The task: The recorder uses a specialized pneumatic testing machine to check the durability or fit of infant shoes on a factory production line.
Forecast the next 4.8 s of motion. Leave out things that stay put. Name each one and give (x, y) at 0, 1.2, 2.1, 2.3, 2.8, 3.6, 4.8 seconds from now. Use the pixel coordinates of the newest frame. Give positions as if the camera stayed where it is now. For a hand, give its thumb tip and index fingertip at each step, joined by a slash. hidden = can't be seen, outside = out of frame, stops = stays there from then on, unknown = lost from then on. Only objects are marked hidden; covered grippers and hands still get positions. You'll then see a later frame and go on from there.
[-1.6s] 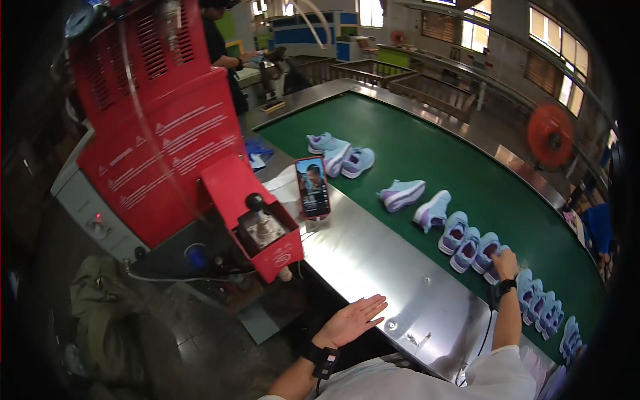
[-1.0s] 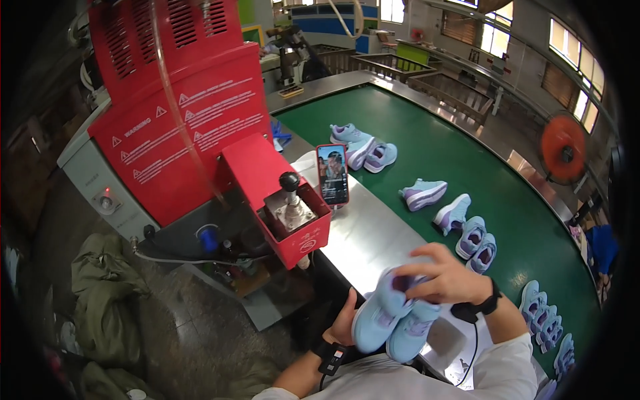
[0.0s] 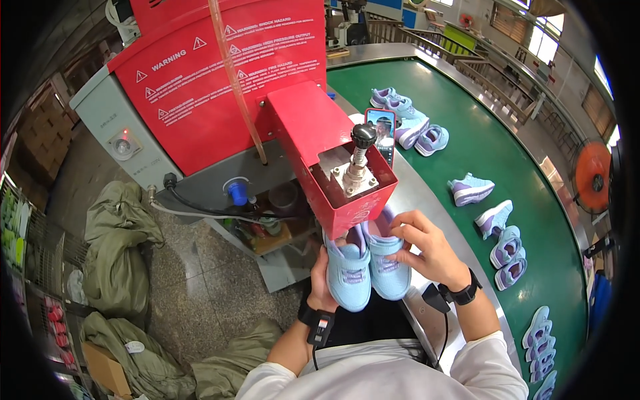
pair of light blue and purple kids' sneakers: (366, 262) (343, 275) (538, 299) (542, 310) (542, 310) hidden hidden
pair of light blue and purple kids' sneakers: (508, 258) (508, 258) (508, 258) (508, 258) (533, 268) (563, 266) (375, 270)
left hand: (322, 249)/(347, 242) (298, 257)/(325, 248) (404, 252)/(420, 262) (406, 258)/(423, 265) (402, 261)/(419, 267) (412, 273)/(429, 281) (328, 260)/(356, 248)
right hand: (392, 259)/(393, 238) (373, 268)/(363, 248) (539, 292)/(539, 297) (522, 273)/(526, 285) (523, 277)/(526, 290) (547, 277)/(549, 277) (401, 266)/(399, 253)

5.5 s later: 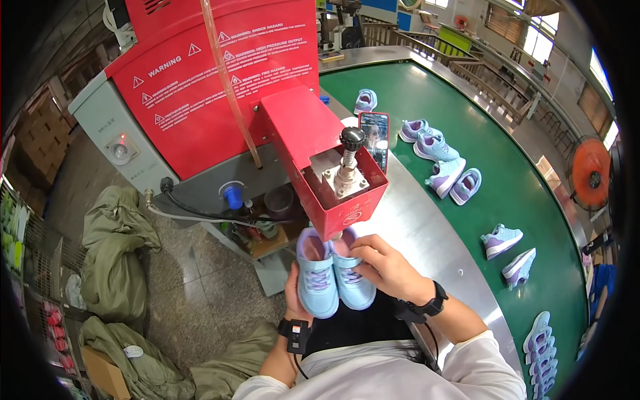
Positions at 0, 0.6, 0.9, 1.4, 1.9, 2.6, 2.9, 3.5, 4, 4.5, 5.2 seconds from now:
pair of light blue and purple kids' sneakers: (335, 272) (323, 269) (372, 284) (541, 294) stops
pair of light blue and purple kids' sneakers: (511, 254) (511, 254) (511, 254) (511, 254) (511, 254) (518, 250) (517, 251) (517, 266) (499, 232) (500, 242) (518, 253)
left hand: (290, 262)/(317, 249) (278, 259)/(303, 244) (344, 265)/(368, 265) (392, 245)/(415, 256) (381, 240)/(401, 245) (383, 250)/(404, 251) unknown
right hand: (361, 271)/(355, 256) (356, 270)/(346, 253) (403, 276)/(387, 268) (536, 317)/(538, 320) (513, 269)/(515, 284) (488, 260)/(497, 246) (503, 269)/(510, 266) (518, 276)/(521, 283) (502, 245)/(505, 250) (498, 250)/(508, 253) (519, 262)/(523, 266)

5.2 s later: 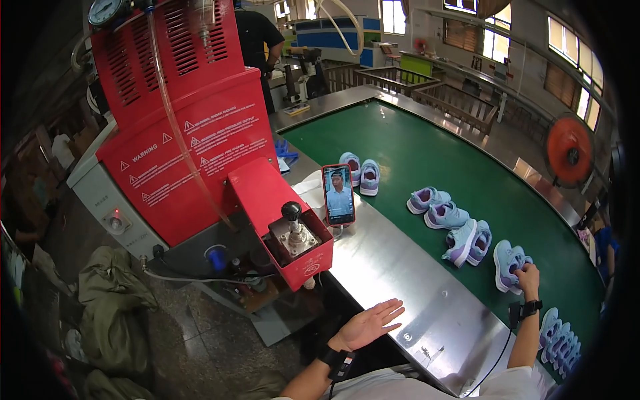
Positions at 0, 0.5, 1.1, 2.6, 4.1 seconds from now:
pair of light blue and purple kids' sneakers: (512, 267) (379, 336) (321, 314) (314, 399) (548, 350)
pair of light blue and purple kids' sneakers: (468, 242) (468, 242) (468, 242) (468, 242) (513, 262)
left hand: (378, 303)/(398, 301) (341, 321)/(369, 311) (298, 310)/(318, 297) (302, 352)/(326, 343) (383, 316)/(402, 314)
right hand: (515, 272)/(520, 274) (400, 312)/(389, 309) (359, 306)/(350, 295) (362, 351)/(355, 347) (518, 264)/(521, 259)

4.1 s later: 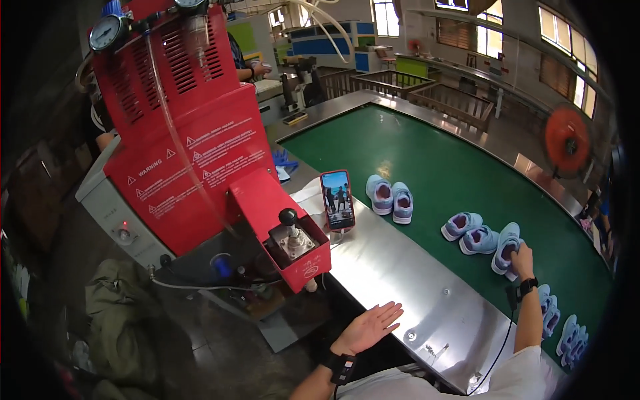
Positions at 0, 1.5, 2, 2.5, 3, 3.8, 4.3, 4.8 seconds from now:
pair of light blue and purple kids' sneakers: (508, 252) (385, 332) (324, 313) (323, 318) (299, 317) (368, 327) (531, 286) (533, 315)
pair of light blue and purple kids' sneakers: (470, 233) (470, 233) (470, 233) (470, 233) (470, 233) (470, 233) (470, 233) (499, 249)
left hand: (376, 304)/(396, 304) (354, 316)/(385, 308) (302, 316)/(325, 303) (300, 320)/(324, 303) (270, 317)/(289, 301) (342, 312)/(372, 314) (374, 291)/(397, 297) (375, 301)/(398, 303)
right hand: (514, 254)/(517, 249) (419, 312)/(406, 308) (357, 312)/(351, 299) (363, 313)/(354, 298) (326, 317)/(321, 296) (406, 312)/(395, 308) (539, 286)/(542, 290) (506, 257)/(513, 261)

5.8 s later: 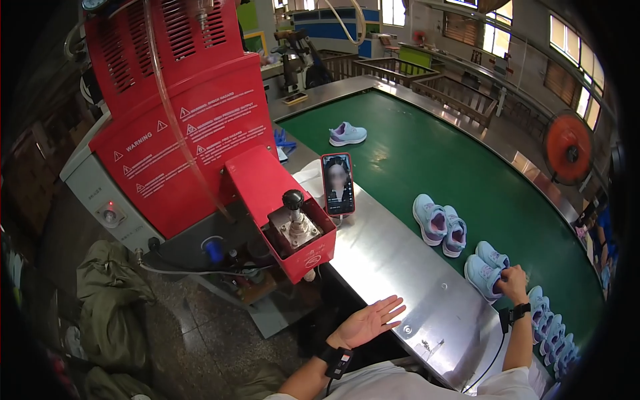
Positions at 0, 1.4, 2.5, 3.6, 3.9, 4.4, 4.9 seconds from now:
pair of light blue and purple kids' sneakers: (487, 271) (332, 304) (308, 321) (532, 293) (532, 293) (532, 293) hidden
pair of light blue and purple kids' sneakers: (440, 225) (440, 225) (440, 225) (440, 225) (478, 248) (477, 253) outside
left hand: (377, 302)/(398, 298) (295, 303)/(319, 292) (267, 324)/(293, 309) (378, 289)/(399, 290) (376, 295)/(396, 293) (371, 303)/(393, 297) (340, 362)/(377, 358)
right hand: (499, 283)/(502, 277) (354, 298)/(350, 285) (327, 317)/(322, 299) (502, 268)/(508, 264) (485, 263)/(490, 262) (486, 252)/(488, 252) (431, 355)/(423, 353)

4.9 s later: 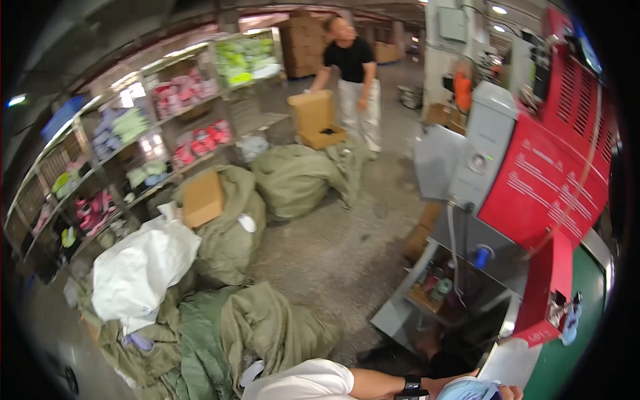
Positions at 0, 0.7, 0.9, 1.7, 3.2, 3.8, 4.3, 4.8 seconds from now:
pair of light blue and purple kids' sneakers: (470, 390) outside outside outside outside (495, 366) (510, 356) (495, 364)
left hand: (478, 372)/(488, 391) (462, 390)/(467, 392) (467, 399)/outside outside outside (474, 345)/(487, 355) (491, 333)/(504, 342) (477, 338)/(492, 346)
right hand: outside outside outside outside outside (503, 377)/(511, 368) (520, 367)/(529, 356) (502, 373)/(516, 362)

